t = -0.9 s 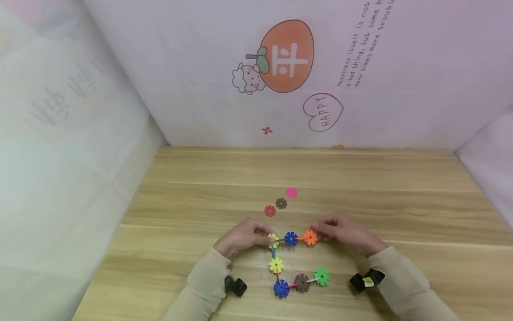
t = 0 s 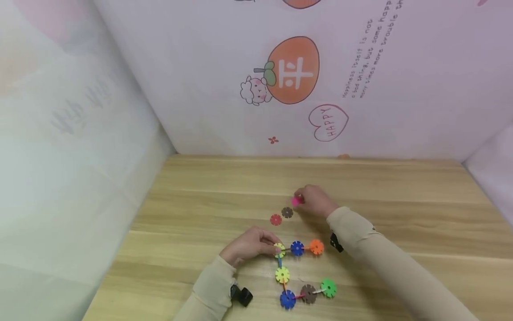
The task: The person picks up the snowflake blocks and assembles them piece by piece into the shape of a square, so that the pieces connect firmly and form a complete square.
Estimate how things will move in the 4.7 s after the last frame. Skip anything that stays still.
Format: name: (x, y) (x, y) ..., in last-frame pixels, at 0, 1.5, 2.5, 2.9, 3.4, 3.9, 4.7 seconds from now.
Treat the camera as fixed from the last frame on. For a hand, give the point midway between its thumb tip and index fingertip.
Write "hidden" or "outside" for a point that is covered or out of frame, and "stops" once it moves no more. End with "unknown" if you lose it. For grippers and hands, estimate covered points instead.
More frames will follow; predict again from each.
multicolored snowflake block assembly: (282, 275) (282, 272) (284, 290) (291, 304) (294, 310) (296, 312) (298, 316)
pink snowflake block: (297, 202) (331, 252) (328, 256) (329, 256) (319, 252) (309, 257) (300, 263)
left hand: (286, 249) (285, 249) (275, 269) (275, 282) (276, 273) (294, 253) (292, 258)
right hand: (300, 202) (332, 256) (329, 258) (331, 258) (320, 256) (312, 263) (304, 268)

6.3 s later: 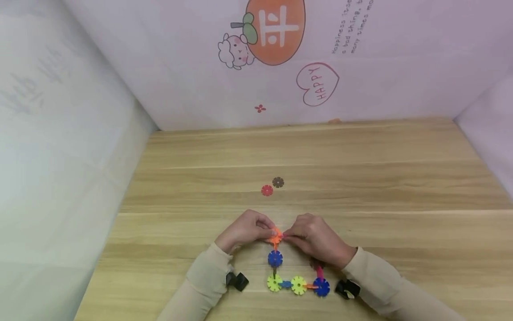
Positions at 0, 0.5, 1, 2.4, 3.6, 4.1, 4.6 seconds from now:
multicolored snowflake block assembly: (298, 285) (303, 285) (303, 285) (302, 285) (308, 286) (310, 285) (312, 283)
brown snowflake block: (277, 182) (277, 182) (277, 182) (287, 187) (301, 235) stops
right hand: (288, 239) (291, 239) (301, 221) (292, 191) (305, 232) stops

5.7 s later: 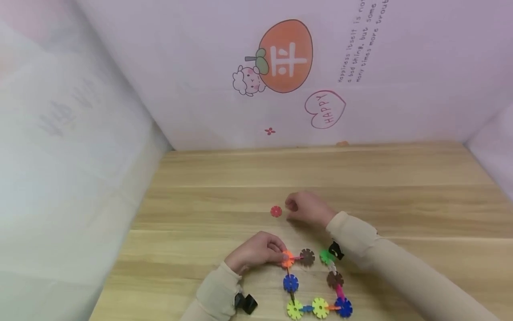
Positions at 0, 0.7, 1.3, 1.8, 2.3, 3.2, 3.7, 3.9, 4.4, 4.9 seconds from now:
red snowflake block: (276, 211) (275, 211) (293, 207) (324, 228) (319, 245) (322, 252) (320, 251) stops
right hand: (291, 211) (280, 212) (297, 210) (331, 233) (326, 249) (325, 257) (322, 256) (322, 256) (324, 258) (335, 250)

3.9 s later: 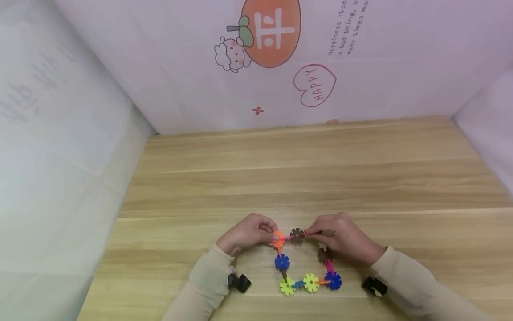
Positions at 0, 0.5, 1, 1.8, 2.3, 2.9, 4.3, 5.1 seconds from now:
right hand: (312, 238) (313, 240) (325, 232) (324, 235) stops

